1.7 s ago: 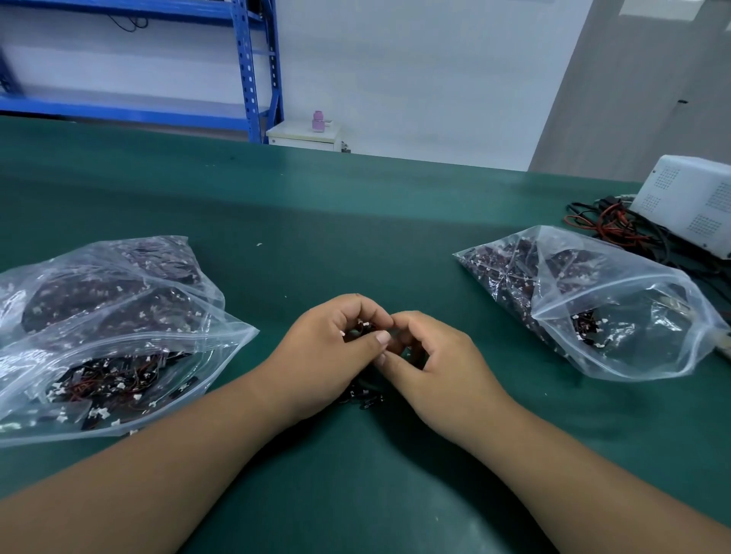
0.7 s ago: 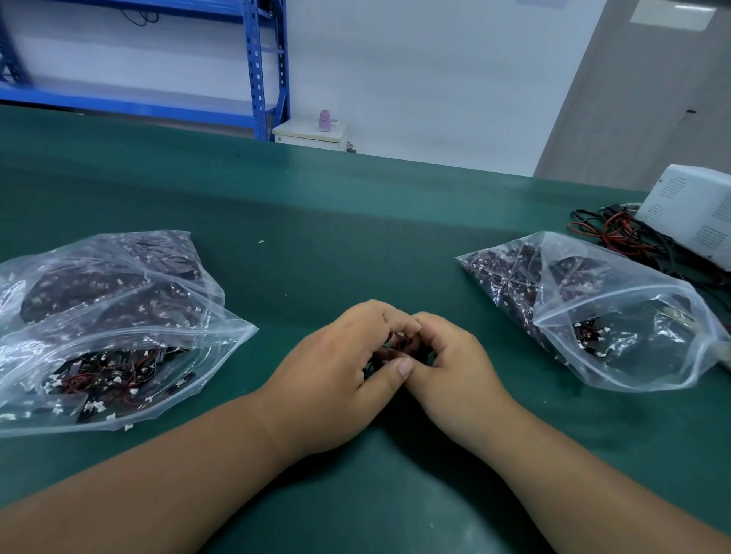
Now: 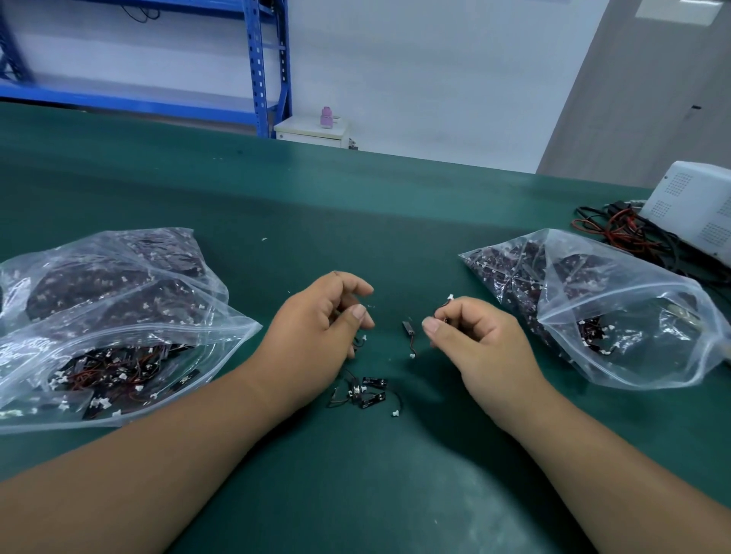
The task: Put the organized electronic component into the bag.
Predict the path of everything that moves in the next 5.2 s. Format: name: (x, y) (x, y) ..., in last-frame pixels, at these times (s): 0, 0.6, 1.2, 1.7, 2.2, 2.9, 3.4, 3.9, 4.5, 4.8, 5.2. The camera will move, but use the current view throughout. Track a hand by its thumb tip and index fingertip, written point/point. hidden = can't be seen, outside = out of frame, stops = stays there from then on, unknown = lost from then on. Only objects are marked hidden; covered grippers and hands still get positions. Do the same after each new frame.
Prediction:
bunch of small wired components: (365, 392) (375, 391) (374, 360) (368, 350) (370, 353) (407, 340) (399, 338) (409, 342) (409, 342) hidden hidden
left hand: (355, 307)/(371, 294) (379, 370)/(357, 360) (358, 344)/(381, 348) (358, 330)/(349, 340) (364, 335)/(353, 343) (375, 348)/(371, 354) (374, 344)/(384, 336) (371, 356)/(390, 330) (377, 368)/(370, 323) (356, 341)/(339, 339) (358, 340)/(342, 341)
right hand: (423, 322)/(434, 337) (453, 312)/(470, 343) (444, 343)/(440, 345) (427, 341)/(409, 335) (395, 366)/(392, 324) (453, 304)/(447, 335) (405, 344)/(407, 348) (434, 338)/(436, 347) (434, 335)/(423, 327) (396, 384)/(384, 378) (393, 386)/(387, 377)

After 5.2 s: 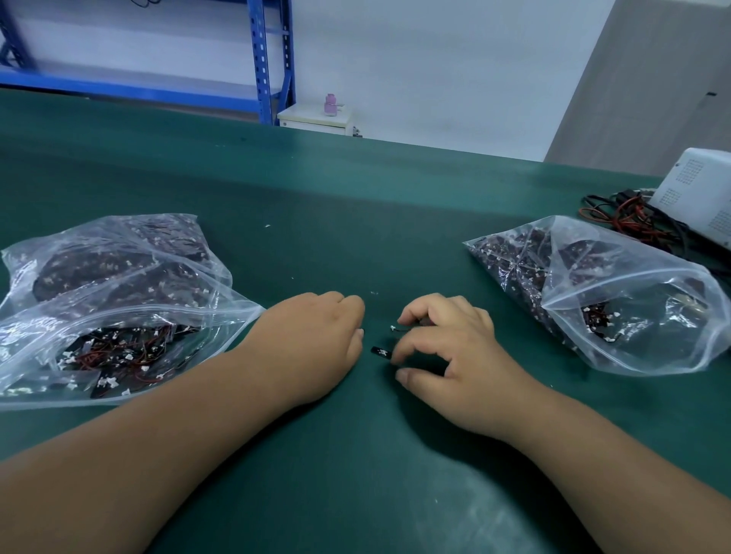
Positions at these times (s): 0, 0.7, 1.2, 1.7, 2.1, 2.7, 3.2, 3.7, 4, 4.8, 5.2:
bunch of small wired components: hidden hidden (425, 327) (430, 354) stops
small tangle of wired components: hidden hidden hidden hidden hidden hidden hidden hidden (355, 376) (330, 405) (362, 411)
left hand: (361, 325)/(345, 326) (395, 346)/(385, 347) (383, 374)/(410, 330) (355, 352)/(373, 349) (375, 375)/(380, 372) (386, 359)/(390, 351) (406, 376)/(389, 370) (402, 342)/(407, 342) (374, 412)/(363, 363) (374, 364)/(362, 354) (398, 347)/(389, 343)
right hand: (396, 370)/(390, 362) (399, 350)/(406, 358) (446, 330)/(448, 345) (439, 350)/(445, 362) (395, 384)/(393, 376) (436, 358)/(450, 360) (453, 350)/(455, 363) (459, 346)/(458, 357) (449, 350)/(464, 357) (431, 331)/(447, 347) (375, 367)/(395, 379)

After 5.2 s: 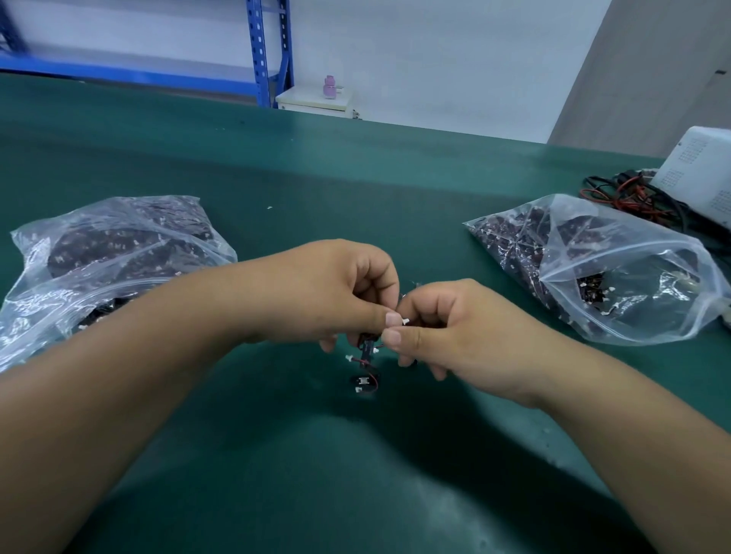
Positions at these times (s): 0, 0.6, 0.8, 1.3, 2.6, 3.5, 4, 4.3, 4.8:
bunch of small wired components: (423, 328) (423, 328) (423, 328) (423, 328) (423, 328) (423, 328) (423, 328) (423, 328) (395, 316)
small tangle of wired components: (365, 366) (351, 416) stops
left hand: (399, 318)/(390, 313) (380, 352)/(380, 336) (373, 354)/(387, 337) (371, 360)/(383, 338) (410, 289)/(414, 270) (380, 323)/(393, 318) (352, 323)/(382, 306) (370, 348)/(374, 308) (355, 287)/(354, 287)
right hand: (377, 336)/(396, 347) (389, 360)/(403, 364) (393, 354)/(409, 359) (431, 336)/(435, 339) (436, 265)/(452, 284) (448, 301)/(465, 316) (467, 312)/(467, 328) (425, 382)/(430, 274) (362, 328)/(386, 269)

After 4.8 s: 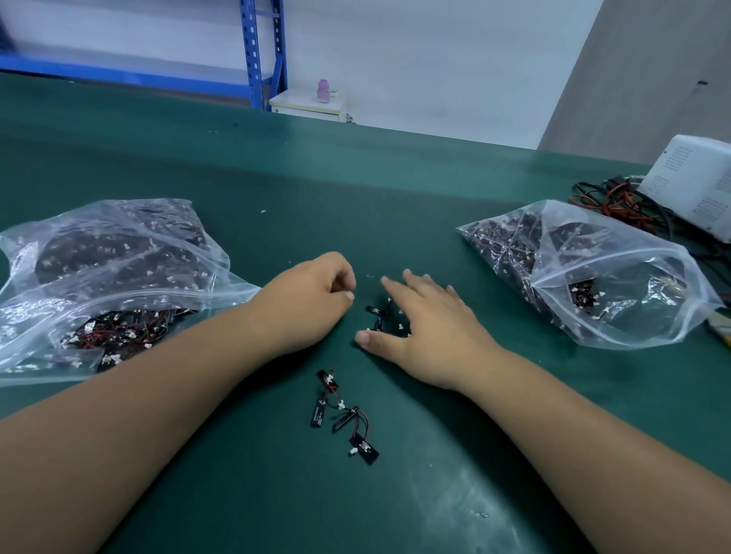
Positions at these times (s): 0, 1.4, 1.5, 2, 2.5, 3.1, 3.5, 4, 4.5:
bunch of small wired components: (389, 321) (443, 296) (435, 302) (442, 344) (654, 307) (596, 294) hidden hidden hidden
small tangle of wired components: (344, 418) (344, 418) (344, 418) (344, 418) (344, 418) (344, 418) (344, 418) (346, 400) (369, 355)
left hand: (350, 291)/(349, 292) (442, 353)/(387, 321) (441, 359)/(398, 312) (438, 332)/(424, 270) (420, 367)/(420, 325) (406, 340)/(410, 331) (390, 336)/(363, 347) (330, 410)/(331, 396) (345, 354)/(340, 339)
right hand: (357, 334)/(380, 274) (414, 265)/(430, 280) (409, 271)/(422, 286) (408, 312)/(411, 310) (600, 282)/(611, 282) (589, 259)/(576, 286) (405, 393)/(425, 374) (349, 404)/(359, 396) (389, 352)/(393, 355)

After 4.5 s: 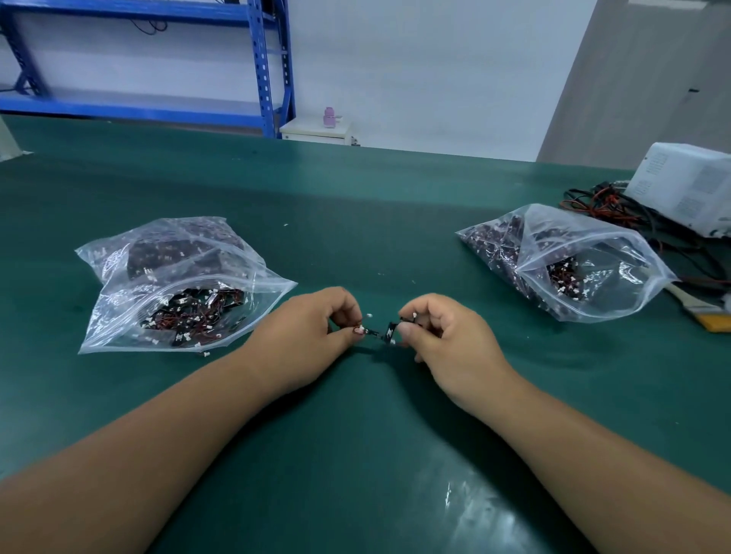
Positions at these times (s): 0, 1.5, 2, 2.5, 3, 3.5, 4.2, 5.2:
small tangle of wired components: (383, 332) (374, 340) (388, 343) (383, 340) (409, 336) (404, 344) (402, 351) (387, 352)
handful of black wired components: hidden hidden hidden hidden hidden hidden (233, 294) (269, 291)
left hand: (363, 331)/(359, 318) (355, 328)/(370, 326) (368, 335)/(377, 335) (365, 351)/(375, 332) (354, 341)/(350, 329) (335, 332)/(339, 326) (233, 299)/(221, 298) (273, 289)/(251, 306)
right hand: (399, 328)/(402, 329) (412, 300)/(405, 299) (443, 308)/(433, 303) (389, 348)/(393, 347) (426, 336)/(427, 348) (432, 312)/(428, 309) (428, 333)/(416, 330) (403, 367)/(390, 328)

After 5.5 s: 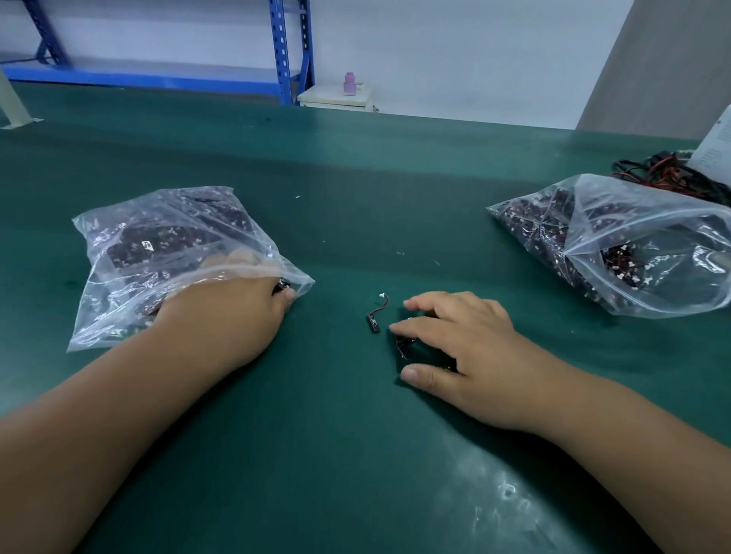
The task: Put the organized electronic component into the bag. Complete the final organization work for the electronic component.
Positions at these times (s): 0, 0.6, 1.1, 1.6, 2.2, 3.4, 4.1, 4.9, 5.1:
small tangle of wired components: (405, 346) (420, 322) (424, 316) (429, 306) stops
small black wired component: (375, 316) (375, 316) (387, 285) (393, 290) stops
handful of black wired components: (280, 286) (304, 317) (332, 352) (350, 363) (345, 370) (348, 372) (349, 367) (347, 356) (341, 352)
left hand: (287, 285)/(281, 288) (363, 328)/(348, 328) (347, 388)/(370, 306) (362, 372)/(377, 365) (360, 380)/(365, 377) (361, 377)/(361, 380) (368, 383)/(380, 352) (364, 369)/(370, 352) (359, 363)/(361, 355)
right hand: (399, 371)/(386, 321) (413, 336)/(401, 302) (413, 319)/(387, 291) (444, 282)/(435, 250) (392, 355)/(397, 360) (444, 360)/(458, 365) (416, 337)/(398, 330) (372, 366)/(371, 365) (382, 361)/(385, 370)

